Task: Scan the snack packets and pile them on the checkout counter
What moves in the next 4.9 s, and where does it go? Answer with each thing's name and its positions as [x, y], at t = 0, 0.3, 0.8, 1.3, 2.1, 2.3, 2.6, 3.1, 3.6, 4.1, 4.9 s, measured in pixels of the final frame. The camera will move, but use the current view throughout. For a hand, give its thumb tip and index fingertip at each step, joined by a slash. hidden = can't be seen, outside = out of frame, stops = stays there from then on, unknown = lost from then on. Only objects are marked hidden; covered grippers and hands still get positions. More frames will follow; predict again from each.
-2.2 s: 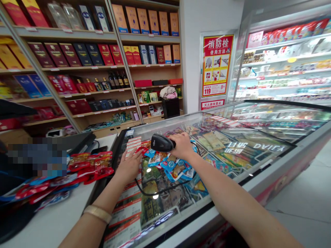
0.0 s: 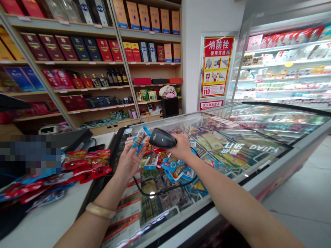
black barcode scanner: [162, 139] [162, 139] [163, 139] [164, 138] [164, 138] [164, 138] [163, 139] [164, 140] [158, 149] stops
blue snack packet: [141, 140] [141, 140] [141, 140] [104, 142] [35, 175] [35, 175] [35, 175] [35, 175] [35, 175] [35, 175] hidden
blue snack packet: [152, 161] [152, 161] [152, 161] [152, 161] [152, 161] [150, 161] [150, 161] [140, 155] [130, 148] [132, 148] [74, 159]
left hand: [139, 147]/[133, 146] [139, 148]/[133, 146] [139, 147]/[133, 145] [106, 147]/[96, 146] [112, 154]/[111, 145] [149, 161]/[145, 159] [151, 166]/[144, 165] [137, 153]/[130, 160] [133, 152]/[125, 157] [136, 153]/[127, 157] [76, 157]/[67, 161]
right hand: [165, 147]/[166, 143] [164, 146]/[166, 143] [164, 146]/[167, 143] [166, 145]/[167, 143] [165, 145]/[167, 142] [165, 145]/[167, 142] [165, 146]/[166, 141] [165, 147]/[166, 142] [162, 156]/[162, 149] stops

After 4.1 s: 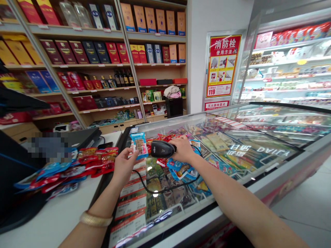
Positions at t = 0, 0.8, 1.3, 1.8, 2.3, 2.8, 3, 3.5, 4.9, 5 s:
black barcode scanner: [162, 149] [163, 147] [167, 142] [166, 142] [168, 140] [161, 148] [161, 148] [162, 147] [167, 140] [167, 140]
blue snack packet: [139, 145] [87, 154] [95, 152] [101, 161] stops
red snack packet: hidden [146, 148] [146, 148] [146, 149] [144, 153] [142, 149] [142, 148] [142, 147] [90, 161] [90, 161]
left hand: [142, 150]/[134, 155] [88, 152]/[80, 156] [101, 151]/[96, 145] [148, 160]/[154, 155] [136, 147]/[135, 145] [142, 152]/[141, 143] [142, 153]/[142, 143] [142, 153]/[142, 143] [138, 144]/[134, 134] [141, 144]/[139, 139]
right hand: [168, 155]/[167, 149] [168, 153]/[167, 147] [171, 149]/[170, 143] [169, 149]/[170, 144] [170, 147]/[170, 141] [165, 154]/[165, 148] [165, 155]/[164, 149] [164, 154]/[165, 148] [170, 148]/[170, 142] [171, 147]/[170, 141]

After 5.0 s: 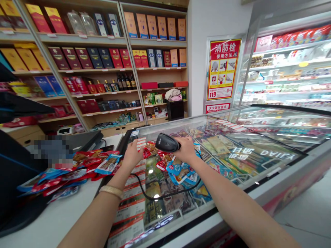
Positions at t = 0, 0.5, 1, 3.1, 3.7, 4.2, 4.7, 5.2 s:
black barcode scanner: [167, 143] [167, 143] [167, 143] [163, 144] [166, 142] [166, 142] [165, 145] [164, 149]
red snack packet: [148, 149] [150, 147] [145, 150] [93, 187] [82, 196] stops
red snack packet: hidden [158, 158] [158, 158] [158, 158] [158, 158] [151, 155] [138, 148] [139, 149]
left hand: [141, 147]/[140, 142] [149, 151]/[145, 152] [143, 156]/[140, 153] [84, 177]/[75, 174] [133, 159]/[132, 155] [147, 158]/[147, 157] [130, 150]/[126, 154] [131, 150]/[127, 152]

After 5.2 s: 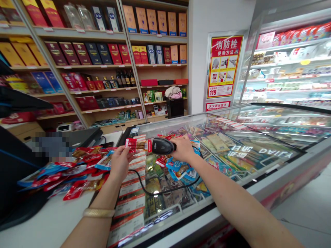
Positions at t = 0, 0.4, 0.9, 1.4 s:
black barcode scanner: [163, 146] [164, 145] [165, 143] [166, 139]
red snack packet: [139, 145] [131, 146] [119, 161] [104, 178]
left hand: [131, 146]/[127, 149] [123, 147]/[120, 149] unknown
right hand: [167, 152]/[168, 148] [167, 151]/[168, 146] [168, 149]/[168, 144] [169, 146]/[170, 141]

